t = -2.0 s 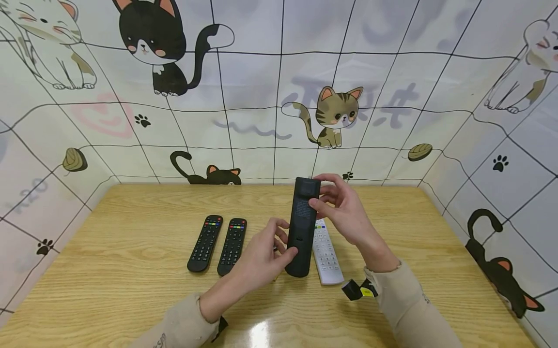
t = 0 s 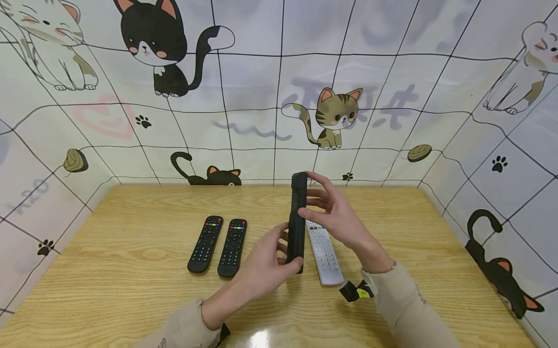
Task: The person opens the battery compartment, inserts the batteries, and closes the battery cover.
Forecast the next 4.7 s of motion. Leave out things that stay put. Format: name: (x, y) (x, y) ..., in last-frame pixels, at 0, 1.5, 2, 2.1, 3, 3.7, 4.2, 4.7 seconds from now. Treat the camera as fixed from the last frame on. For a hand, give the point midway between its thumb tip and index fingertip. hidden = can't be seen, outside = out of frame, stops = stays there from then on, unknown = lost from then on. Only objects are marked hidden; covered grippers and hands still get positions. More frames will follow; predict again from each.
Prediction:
large black remote: hidden (333, 223) (344, 232) (349, 235) (364, 245) (363, 246) (363, 239) (363, 239)
left hand: (301, 240) (301, 252) (299, 258) (299, 260) (296, 267) (295, 269) (297, 271) (298, 273)
right hand: (306, 192) (324, 194) (337, 202) (341, 205) (353, 219) (351, 221) (327, 220) (313, 220)

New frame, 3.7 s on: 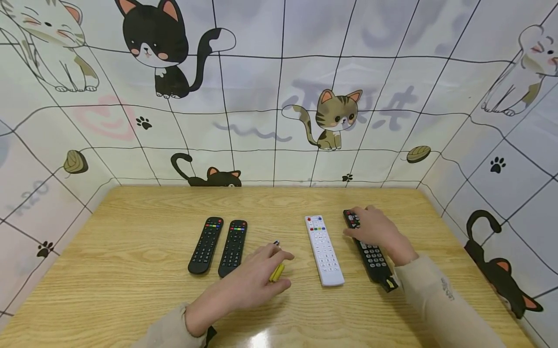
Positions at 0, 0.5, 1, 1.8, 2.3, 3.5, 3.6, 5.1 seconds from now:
white remote: (324, 250) (324, 250) (324, 250) (324, 252) (323, 250) (316, 242) (314, 241) (302, 236)
left hand: (295, 270) (298, 272) (299, 274) (298, 277) (299, 277) (303, 262) (303, 259) (303, 248)
right hand: (351, 221) (327, 221) (313, 221) (315, 226) (314, 224) (311, 209) (309, 209) (304, 200)

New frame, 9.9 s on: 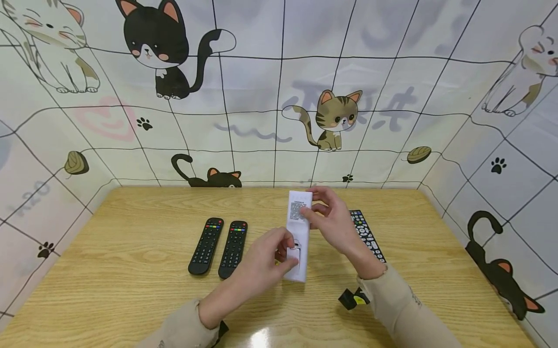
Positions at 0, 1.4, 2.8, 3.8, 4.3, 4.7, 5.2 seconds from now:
white battery cover: (293, 260) (285, 269) (257, 307) (256, 311) stops
left hand: (299, 256) (292, 261) (266, 298) (284, 279) (283, 282) (283, 275) (294, 272)
right hand: (307, 200) (310, 200) (316, 197) stops

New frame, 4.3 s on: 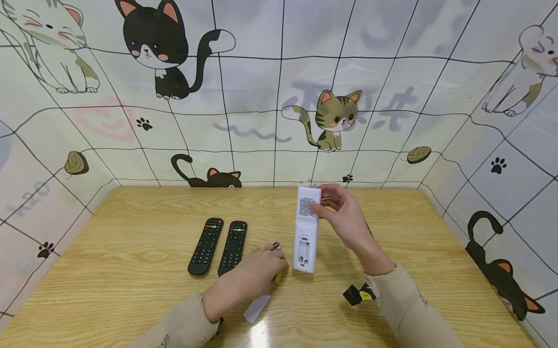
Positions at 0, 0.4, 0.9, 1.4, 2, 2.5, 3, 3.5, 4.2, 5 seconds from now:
yellow battery: (279, 276) (279, 273) (286, 270) (294, 270) (297, 271) (298, 268) (298, 262) (298, 260) (300, 255) (299, 255)
left hand: (283, 283) (282, 275) (293, 272) (300, 270) (305, 271) (306, 268) (305, 266) (303, 262) (299, 247) (299, 245)

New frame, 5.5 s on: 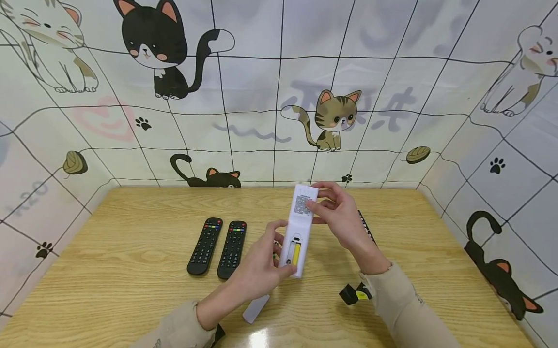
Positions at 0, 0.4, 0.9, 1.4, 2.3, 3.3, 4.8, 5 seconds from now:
yellow battery: hidden hidden (274, 268) (274, 268) (274, 268) hidden (284, 256) (286, 254)
left hand: (296, 244) (296, 242) (296, 245) (286, 257) (279, 274) (276, 271) (293, 258) (294, 256)

